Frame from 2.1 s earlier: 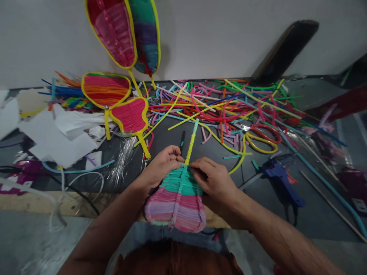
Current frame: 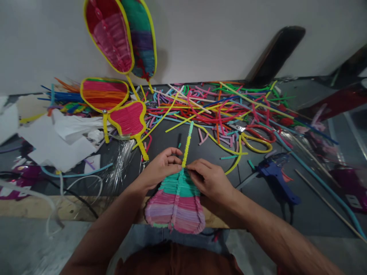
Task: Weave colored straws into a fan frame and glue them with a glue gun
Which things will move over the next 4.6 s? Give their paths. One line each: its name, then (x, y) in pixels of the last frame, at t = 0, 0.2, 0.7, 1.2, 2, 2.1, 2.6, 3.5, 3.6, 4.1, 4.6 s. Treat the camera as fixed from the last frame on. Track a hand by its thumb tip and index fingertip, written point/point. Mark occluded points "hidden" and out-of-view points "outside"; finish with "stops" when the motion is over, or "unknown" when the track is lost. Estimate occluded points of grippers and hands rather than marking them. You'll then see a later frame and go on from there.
yellow pipe cleaner trim: (233, 167) (234, 166) (237, 163) (237, 163) (237, 164) (237, 164) (209, 173) (219, 173) (219, 174) (212, 174) (211, 174)
blue glue gun: (274, 173) (274, 173) (274, 173) (274, 173) (274, 173) (274, 173) (274, 173) (338, 173) (322, 170) (222, 168) (219, 166)
right hand: (191, 171)/(184, 171) (190, 171)/(185, 167) (195, 169)/(191, 168) (195, 168)/(191, 170) (196, 168)/(191, 169) (195, 168)/(191, 169) (216, 164)/(209, 158) (332, 181)/(320, 171) (316, 178)/(305, 175) (229, 173)/(225, 183) (226, 171)/(224, 181)

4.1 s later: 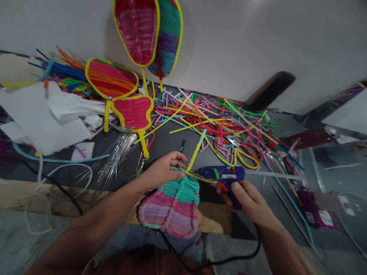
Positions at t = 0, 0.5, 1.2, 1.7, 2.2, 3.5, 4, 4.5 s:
teal and pink woven fan: (174, 201) (174, 201) (174, 201) (173, 200) (173, 202) (175, 193) (173, 183) (173, 180)
yellow pipe cleaner trim: (210, 181) (209, 181) (209, 180) (210, 181) (214, 182) (223, 174) (195, 159) (188, 160)
blue glue gun: (225, 176) (222, 175) (222, 175) (234, 175) (286, 186) (271, 192) stops
left hand: (187, 178)/(185, 162) (186, 178)/(185, 163) (186, 177)/(184, 162) (185, 176)/(184, 162) (186, 174)/(184, 159) (183, 159)/(178, 150) (177, 151)/(168, 141) (173, 148)/(164, 139)
right hand: (230, 182)/(221, 191) (226, 180)/(219, 189) (225, 183)/(224, 195) (239, 183)/(229, 193) (274, 190)/(278, 183) (189, 166)/(182, 163) (202, 162)/(198, 157) (191, 168)/(188, 166)

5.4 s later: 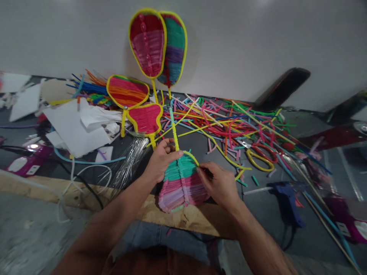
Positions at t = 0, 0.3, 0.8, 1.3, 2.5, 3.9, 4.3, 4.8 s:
teal and pink woven fan: (183, 181) (182, 182) (185, 193) (187, 193) (187, 193) (181, 186) (153, 182) (116, 184)
yellow pipe cleaner trim: (197, 162) (196, 163) (195, 166) (196, 164) (196, 165) (209, 174) (176, 152) (143, 142)
bunch of pipe cleaner offcuts: (232, 150) (232, 150) (232, 150) (232, 150) (232, 150) (232, 150) (229, 156) (217, 145)
left hand: (183, 152)/(175, 142) (184, 153)/(176, 143) (193, 164)/(187, 149) (189, 163)/(187, 149) (188, 166)/(186, 149) (184, 153)/(169, 136) (147, 147)/(135, 131) (89, 146)/(78, 133)
right hand: (199, 168)/(198, 169) (200, 168)/(198, 171) (197, 168)/(193, 170) (198, 167)/(198, 172) (198, 168)/(197, 171) (221, 160)/(212, 155) (226, 178)/(223, 169) (200, 163)/(194, 153)

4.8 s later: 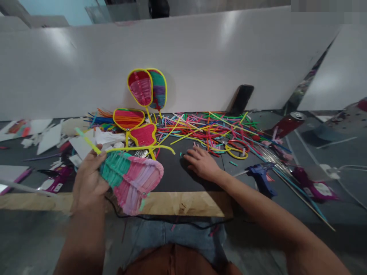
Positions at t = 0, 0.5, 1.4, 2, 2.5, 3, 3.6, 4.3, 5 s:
teal and pink woven fan: (127, 179) (161, 196) (183, 195) (187, 191) (188, 196) stops
yellow pipe cleaner trim: (143, 148) (180, 173) (189, 172) (197, 178) (195, 177) (190, 165) (195, 172) (194, 170) (190, 168)
bunch of pipe cleaner offcuts: (201, 146) (213, 129) stops
left hand: (110, 153)/(103, 146) (154, 164)/(148, 154) (185, 167)/(175, 155) (181, 159)/(177, 154) (185, 180)/(188, 170) (185, 180)/(188, 170) (186, 180)/(188, 169) (188, 182)/(196, 172) (187, 182)/(195, 172)
right hand: (191, 163)/(185, 155) (211, 129)/(207, 126) (196, 175)/(192, 178) (197, 172)/(194, 178) (197, 174)/(196, 182) (197, 176)/(199, 176) (212, 196)/(206, 188) (202, 181)/(200, 178) (201, 185)/(198, 179)

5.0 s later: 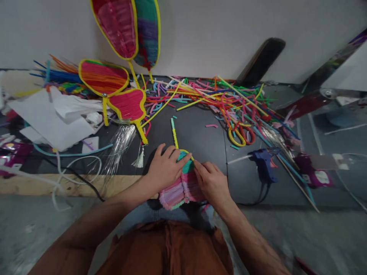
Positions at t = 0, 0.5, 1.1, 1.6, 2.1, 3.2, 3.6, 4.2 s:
yellow pipe cleaner trim: (192, 158) (199, 169) (199, 168) (212, 171) stops
blue glue gun: (263, 160) (263, 160) (263, 160) (263, 158) hidden (203, 155) (207, 156) (208, 158)
left hand: (182, 165)/(192, 155) (181, 165)/(191, 155) (179, 163)/(187, 145) (180, 166)/(184, 144) (182, 170)/(181, 143) (183, 172)/(179, 140) (183, 172)/(178, 140) (183, 171)/(180, 144)
right hand: (197, 169)/(194, 162) (212, 186)/(201, 175) (210, 184)/(200, 175) (258, 160)/(270, 152) unknown

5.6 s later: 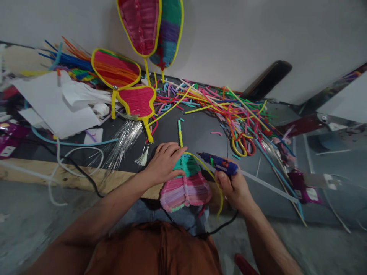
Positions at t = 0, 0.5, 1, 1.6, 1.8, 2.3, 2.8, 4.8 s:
yellow pipe cleaner trim: (213, 176) (213, 176) (213, 176) (213, 176) (198, 164) (194, 162) (195, 162) (212, 185)
blue glue gun: (222, 166) (258, 163) (261, 164) (264, 166) (264, 166) (264, 166) (264, 166) (277, 170)
left hand: (185, 172)/(185, 149) (184, 169)/(192, 155) (186, 168)/(191, 155) (187, 169)/(191, 155) (187, 169)/(191, 156) (187, 168)/(194, 148) (187, 169)/(197, 144) (186, 170)/(204, 157)
right hand: (217, 171)/(216, 162) (252, 166)/(246, 170) unknown

